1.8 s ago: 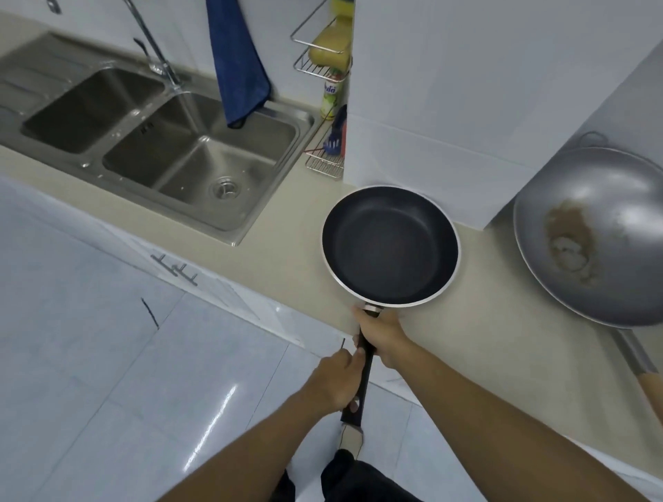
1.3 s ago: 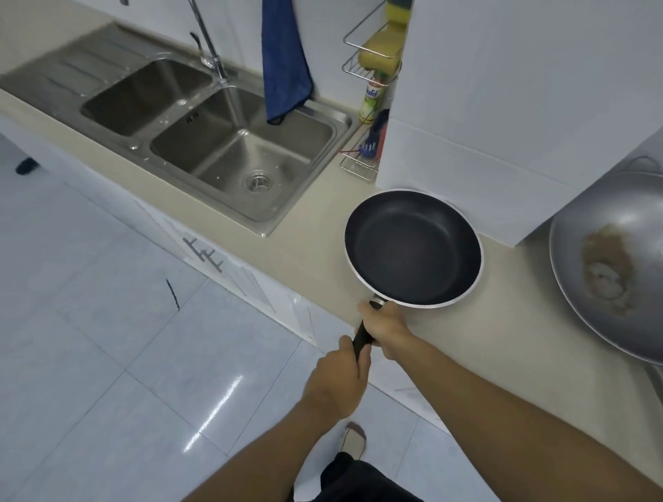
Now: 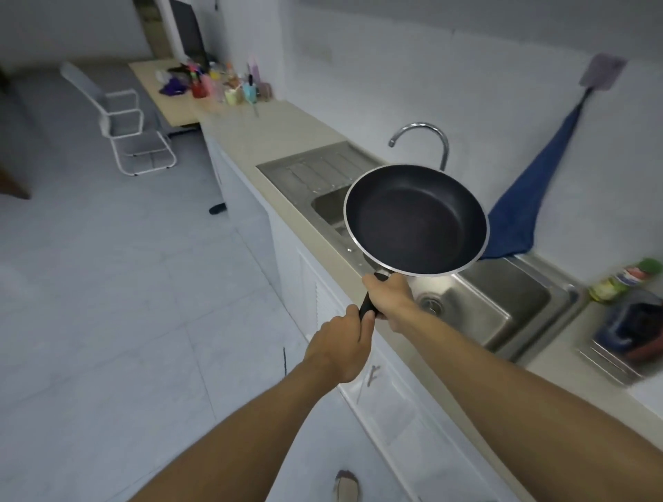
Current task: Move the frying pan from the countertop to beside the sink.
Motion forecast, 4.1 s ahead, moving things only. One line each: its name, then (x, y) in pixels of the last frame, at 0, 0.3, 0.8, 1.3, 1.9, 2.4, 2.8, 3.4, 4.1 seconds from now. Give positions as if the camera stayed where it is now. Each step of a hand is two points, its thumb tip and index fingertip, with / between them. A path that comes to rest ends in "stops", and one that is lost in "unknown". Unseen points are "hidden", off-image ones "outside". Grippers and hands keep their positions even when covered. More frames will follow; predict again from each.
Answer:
black frying pan: (416, 219) (367, 188) (299, 154) (259, 130) (251, 110) (239, 103) (239, 100) (246, 102) (251, 107)
left hand: (371, 311)/(361, 331) (341, 261)/(336, 282) (270, 210)/(269, 229) (224, 173)/(224, 190) (220, 136)/(221, 151) (204, 121)/(204, 134) (201, 113)/(201, 125) (212, 104)/(210, 115) (213, 108)/(209, 114)
right hand: (368, 279)/(369, 285) (335, 243)/(337, 251) (272, 201)/(274, 206) (230, 169)/(231, 173) (226, 137)/(225, 138) (210, 121)/(211, 123) (208, 113)/(209, 116) (219, 110)/(220, 113) (222, 111)/(222, 113)

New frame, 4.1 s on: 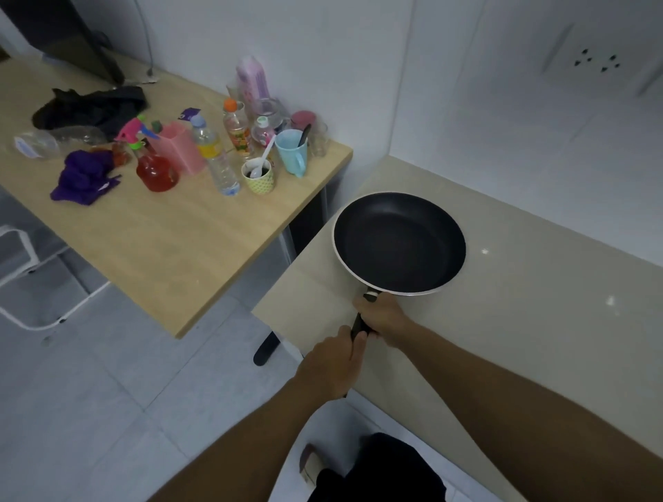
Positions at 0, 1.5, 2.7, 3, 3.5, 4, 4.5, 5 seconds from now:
black frying pan: (399, 243) (403, 196) (402, 193) (402, 193) hidden hidden hidden hidden
left hand: (363, 331)/(355, 353) (352, 256)/(341, 272) (646, 422)/(639, 374) outside unknown
right hand: (357, 303)/(360, 308) (354, 229)/(358, 240) outside outside unknown

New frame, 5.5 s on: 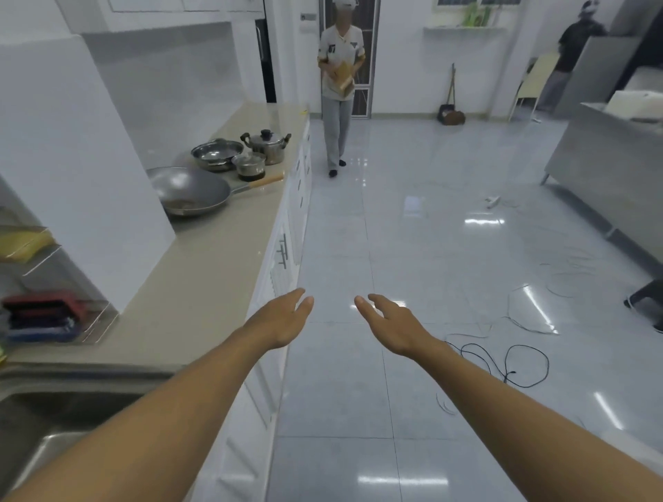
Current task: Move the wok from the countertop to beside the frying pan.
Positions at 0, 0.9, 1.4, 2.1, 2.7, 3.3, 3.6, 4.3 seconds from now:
steel wok with wooden handle: (186, 191) (186, 191) (186, 191) (186, 191) (186, 191) (188, 185) (191, 177) (194, 175)
left hand: (312, 296)/(304, 287) (324, 203)/(319, 209) (314, 161)/(308, 164) (288, 154)/(283, 164) (251, 173)/(255, 180) (249, 185)/(257, 193) (254, 184)/(264, 194) (255, 182)/(265, 192)
right hand: (358, 295)/(369, 292) (353, 194)/(357, 202) (336, 159)/(342, 167) (311, 143)/(313, 152) (260, 159)/(260, 167) (237, 188)/(245, 193) (236, 197)/(244, 198) (235, 199)/(237, 205)

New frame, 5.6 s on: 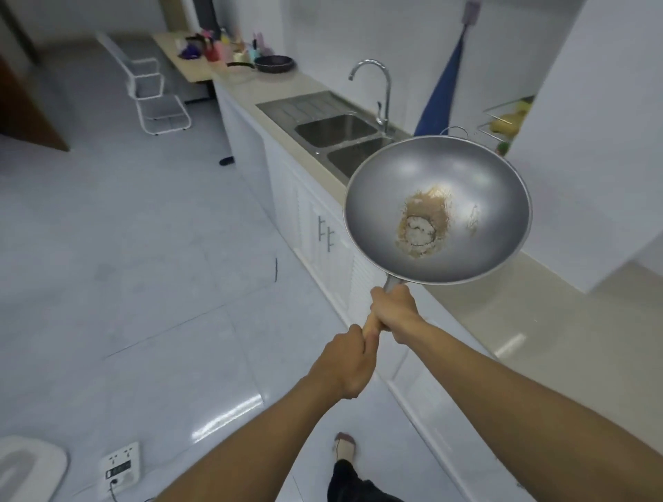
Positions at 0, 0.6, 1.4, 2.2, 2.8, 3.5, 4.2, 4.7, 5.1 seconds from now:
steel wok with wooden handle: (438, 209) (323, 136) (279, 95) (259, 72) (258, 65) (263, 74) (273, 78) (285, 77) (289, 82)
left hand: (378, 325)/(366, 349) (297, 210)/(294, 233) (240, 140)/(239, 159) (226, 98)/(226, 112) (216, 78)/(215, 91) (221, 73)/(218, 80) (221, 71)/(216, 75) (232, 62)/(228, 69) (232, 63)/(229, 69)
right hand: (379, 295)/(378, 302) (294, 199)/(296, 208) (246, 138)/(246, 145) (231, 100)/(231, 104) (224, 84)/(225, 91) (230, 81)/(228, 84) (231, 76)/(229, 77) (240, 71)/(242, 74) (240, 66)/(241, 71)

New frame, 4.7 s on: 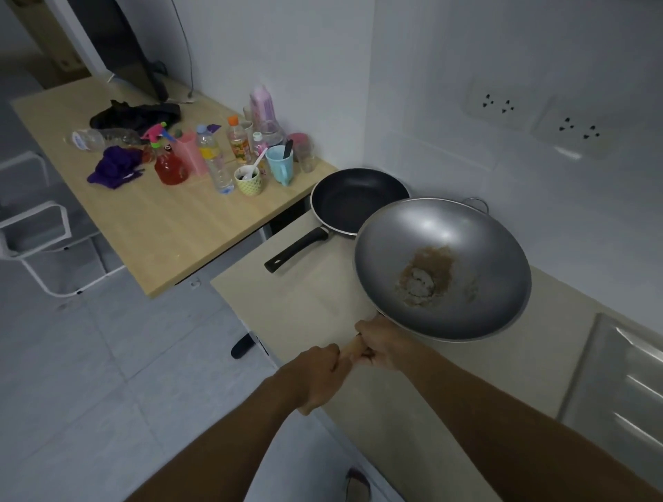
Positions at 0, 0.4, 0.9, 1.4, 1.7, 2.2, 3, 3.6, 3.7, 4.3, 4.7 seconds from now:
steel wok with wooden handle: (442, 268) (449, 273) (463, 288) (469, 300) (470, 304) (465, 300) (446, 269) (446, 269) (446, 269) hidden hidden
left hand: (356, 353)/(339, 374) (332, 323)/(316, 331) (311, 234)/(303, 232) (306, 209)/(321, 201) (308, 206)/(324, 199) (317, 213)/(335, 200) (493, 271)/(495, 260) outside outside unknown
right hand: (358, 332)/(357, 329) (338, 299)/(339, 304) (345, 244)/(350, 259) (359, 247)/(364, 220) (358, 249)/(366, 220) (356, 230)/(374, 224) (530, 304)/(553, 316) outside unknown

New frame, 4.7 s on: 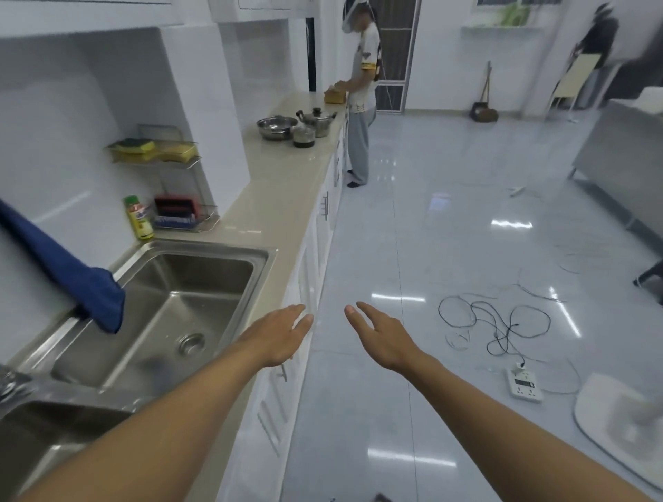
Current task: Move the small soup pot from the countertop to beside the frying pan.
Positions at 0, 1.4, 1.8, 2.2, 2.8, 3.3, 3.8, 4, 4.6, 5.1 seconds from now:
small steel soup pot: (302, 136) (302, 136) (302, 136) (302, 136) (302, 136) (302, 136) (303, 135) (303, 135) (297, 132) (285, 127)
left hand: (311, 314)/(302, 302) (350, 155)/(344, 157) (352, 136)/(346, 139) (338, 128)/(332, 129) (311, 120)/(308, 124) (304, 117)/(303, 122) (297, 128)/(292, 128) (297, 129)/(292, 127) (291, 125)/(284, 124) (282, 118)/(271, 117)
right hand: (349, 306)/(358, 299) (373, 149)/(376, 156) (372, 128)/(373, 138) (356, 119)/(357, 125) (329, 108)/(330, 117) (317, 115)/(319, 119) (307, 124)/(306, 124) (306, 124)/(305, 124) (300, 120)/(297, 119) (287, 116)/(281, 113)

